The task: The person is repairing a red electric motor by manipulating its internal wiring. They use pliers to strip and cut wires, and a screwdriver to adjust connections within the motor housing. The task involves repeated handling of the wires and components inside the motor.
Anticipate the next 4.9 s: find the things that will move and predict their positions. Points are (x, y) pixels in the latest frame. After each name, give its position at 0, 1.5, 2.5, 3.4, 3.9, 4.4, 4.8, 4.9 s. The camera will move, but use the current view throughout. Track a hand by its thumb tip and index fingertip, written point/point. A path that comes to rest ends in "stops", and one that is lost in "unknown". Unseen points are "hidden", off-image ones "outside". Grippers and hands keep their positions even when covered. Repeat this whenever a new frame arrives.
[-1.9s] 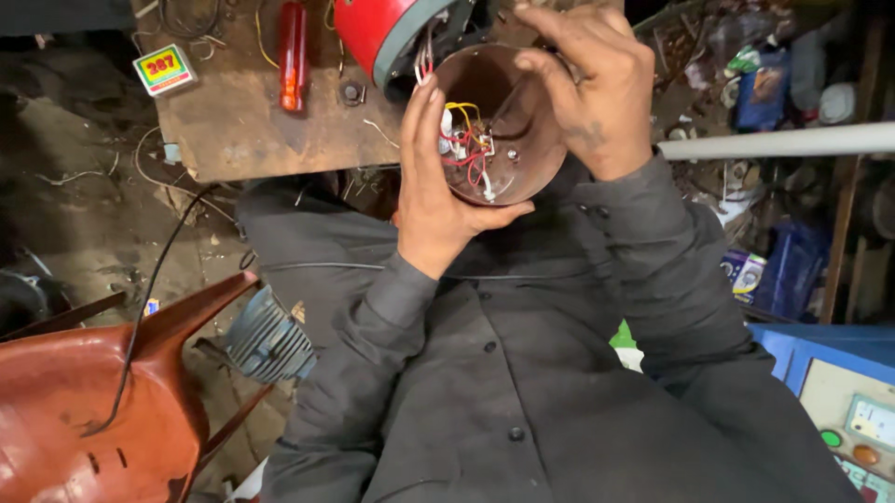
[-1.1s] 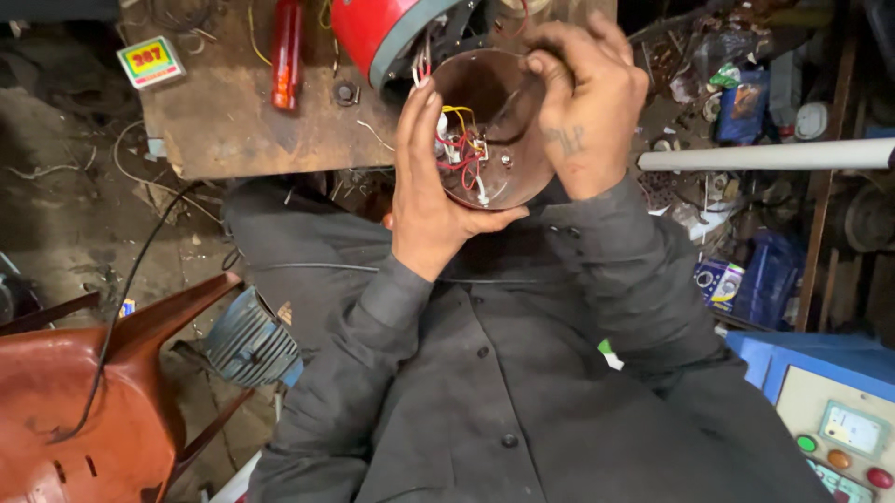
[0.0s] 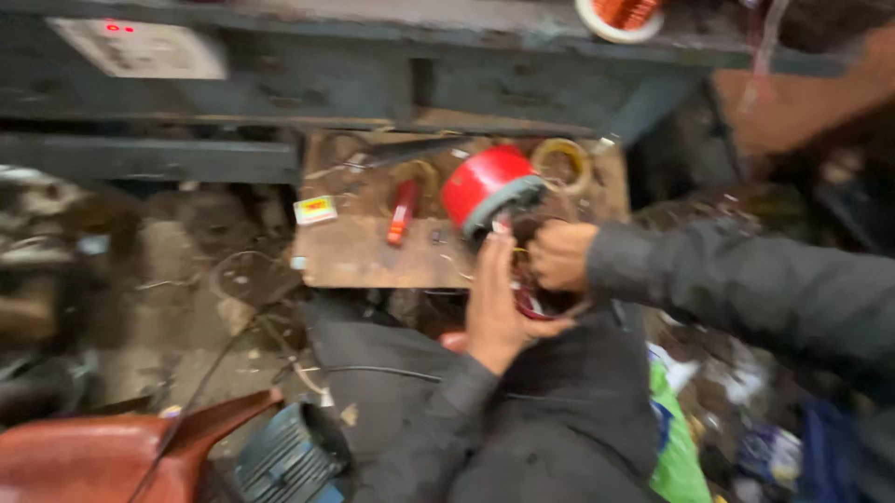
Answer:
brown round metal motor cover: (538, 274) (548, 272) (548, 272) (530, 264) (525, 272) (527, 278) (539, 293) (539, 293)
thin metal screwdriver: hidden hidden hidden hidden (648, 376) (601, 365) (606, 377) (608, 377)
left hand: (571, 322)/(505, 239) (574, 324)/(510, 241) (574, 320)/(509, 240) (568, 320)/(502, 239) (568, 324)/(515, 251) (564, 337)/(515, 261) (554, 290)/(523, 245) (556, 278)/(540, 243)
right hand: (556, 277)/(559, 263) (551, 280)/(553, 275) (549, 280)/(552, 277) (581, 266)/(586, 260) (648, 377)/(649, 369) (596, 366)/(602, 363) (604, 376)/(606, 371) (605, 376)/(606, 371)

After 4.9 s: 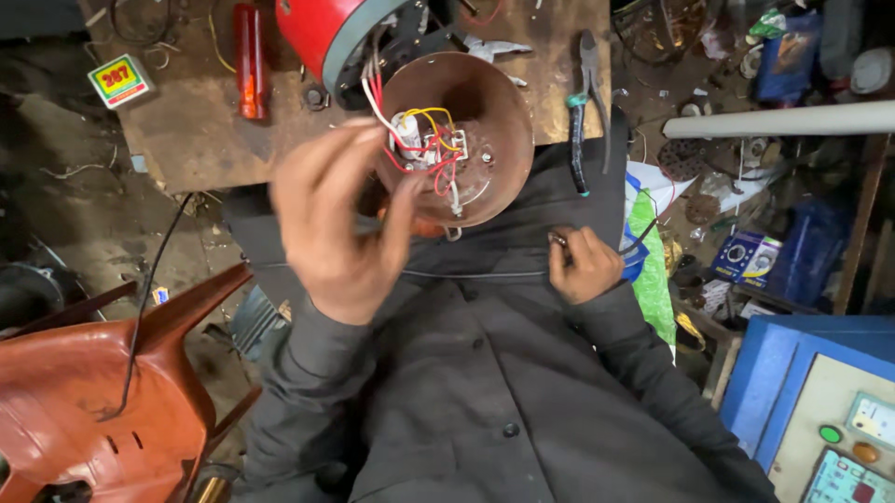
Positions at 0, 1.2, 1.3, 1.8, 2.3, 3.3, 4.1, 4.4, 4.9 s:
thin metal screwdriver: (559, 240) (564, 244) (563, 245) (536, 205) (486, 133) (480, 166) (493, 135) (505, 132) (520, 131)
bunch of red and yellow wires: (432, 141) hidden hidden (465, 128) (453, 124) (453, 133) (454, 125) (459, 129) (463, 123)
left hand: (426, 181)/(376, 136) (462, 129)/(463, 128) (465, 132)/(464, 127) (460, 123)/(457, 116) (445, 121)/(450, 106) (441, 123)/(447, 115) (440, 121)/(446, 108) (441, 123)/(452, 111) (453, 120)/(449, 110)
right hand: (556, 239)/(557, 234) (558, 240)/(562, 238) (559, 239)/(562, 239) (502, 179)/(525, 143) (491, 132)/(476, 103) (468, 137)/(474, 121) (472, 117)/(482, 103) (480, 110)/(487, 106) (481, 125)/(481, 107)

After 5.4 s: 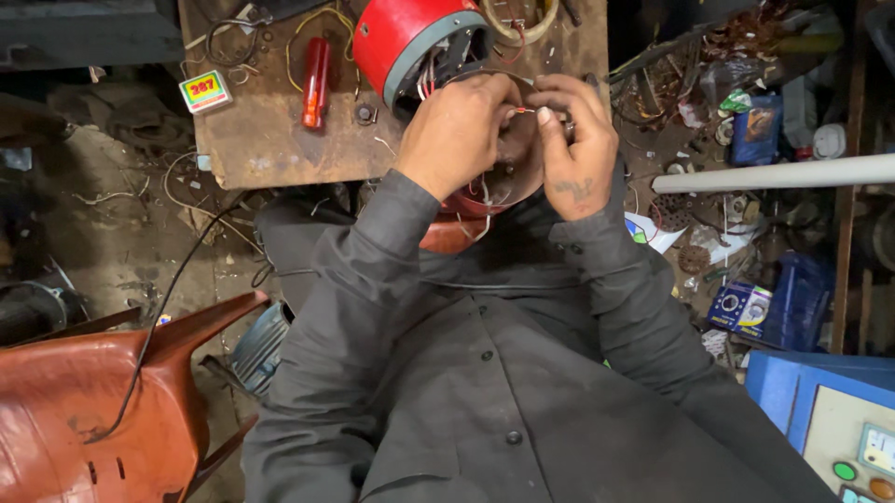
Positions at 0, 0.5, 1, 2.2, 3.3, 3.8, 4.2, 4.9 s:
right hand: (543, 114)/(537, 99) (535, 119)/(535, 101) (537, 113)/(540, 98) (532, 120)/(541, 106) (533, 121)/(539, 111) (535, 115)/(540, 109) (534, 121)/(537, 106) (528, 126)/(536, 99)

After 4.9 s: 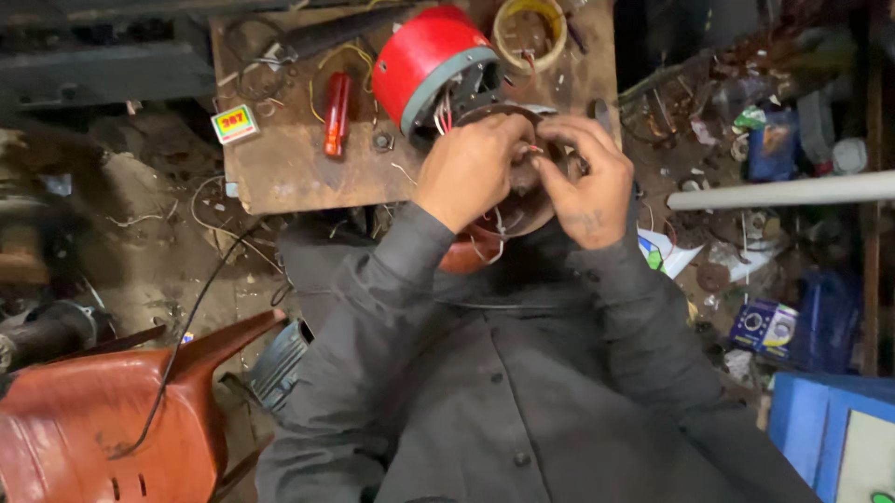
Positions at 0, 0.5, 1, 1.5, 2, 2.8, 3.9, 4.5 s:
left hand: (523, 152)/(520, 135) (518, 149)/(524, 141) (518, 143)/(522, 135) (516, 143)/(523, 136) (513, 148)/(517, 138) (527, 155)/(530, 136) (528, 152)/(529, 139) (538, 161)/(541, 142)
right hand: (539, 154)/(547, 128) (546, 154)/(547, 143) (552, 150)/(555, 139) (549, 149)/(553, 140) (558, 147)/(558, 125) (543, 154)/(551, 139) (550, 151)/(556, 141) (559, 144)/(557, 126)

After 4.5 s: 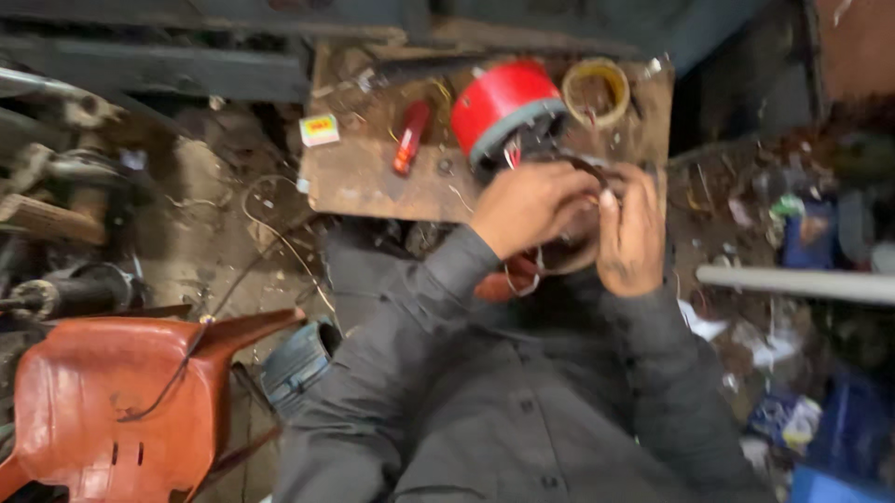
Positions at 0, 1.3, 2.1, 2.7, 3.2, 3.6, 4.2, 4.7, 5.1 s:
brown round metal motor cover: (571, 235) (589, 208) (591, 208) (598, 215) stops
thin metal screwdriver: hidden hidden hidden (646, 222) (629, 317) (652, 315) (605, 200) stops
left hand: (585, 208)/(592, 191) (560, 221)/(552, 225) (555, 215)/(550, 217) (575, 207)/(570, 204) (571, 203)/(566, 201) stops
right hand: (608, 195)/(608, 179) (632, 197)/(620, 202) (636, 197)/(626, 193) (639, 200)/(630, 190) (624, 306)/(614, 299) (656, 309)/(677, 290) (618, 188)/(626, 181) (628, 188)/(638, 177) (631, 187)/(639, 177)

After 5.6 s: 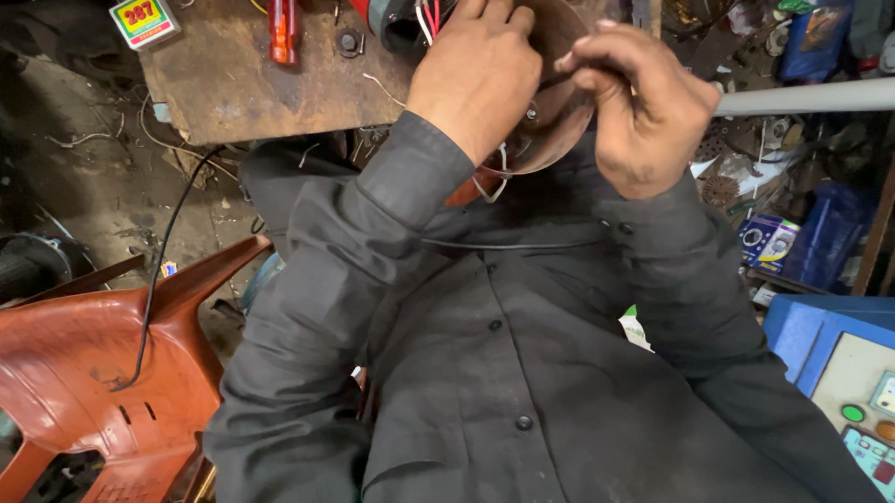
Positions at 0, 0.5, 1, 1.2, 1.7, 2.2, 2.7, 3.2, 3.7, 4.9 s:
thin metal screwdriver: (559, 80) (562, 93) (559, 41) (563, 40) (559, 56) (734, 59) (686, 162) (631, 102) (626, 85) hidden
bunch of red and yellow wires: hidden hidden hidden hidden hidden hidden hidden hidden (556, 64) (537, 86)
left hand: (514, 73)/(510, 61) (517, 67)/(511, 60) (525, 63)/(519, 60) (522, 59)/(517, 56) (519, 69)/(510, 63) (512, 72)/(509, 67) (509, 80)/(505, 78) (526, 87)/(533, 64) (541, 61)/(539, 47) (507, 81)/(524, 71)
right hand: (588, 55)/(588, 44) (600, 71)/(598, 61) (561, 51)/(563, 16) (577, 56)/(568, 16) (583, 62)/(578, 15) (805, 52)/(853, 12) (742, 151)/(766, 132) (588, 102)/(605, 72) (574, 75)/(578, 55) (563, 94)/(556, 72)

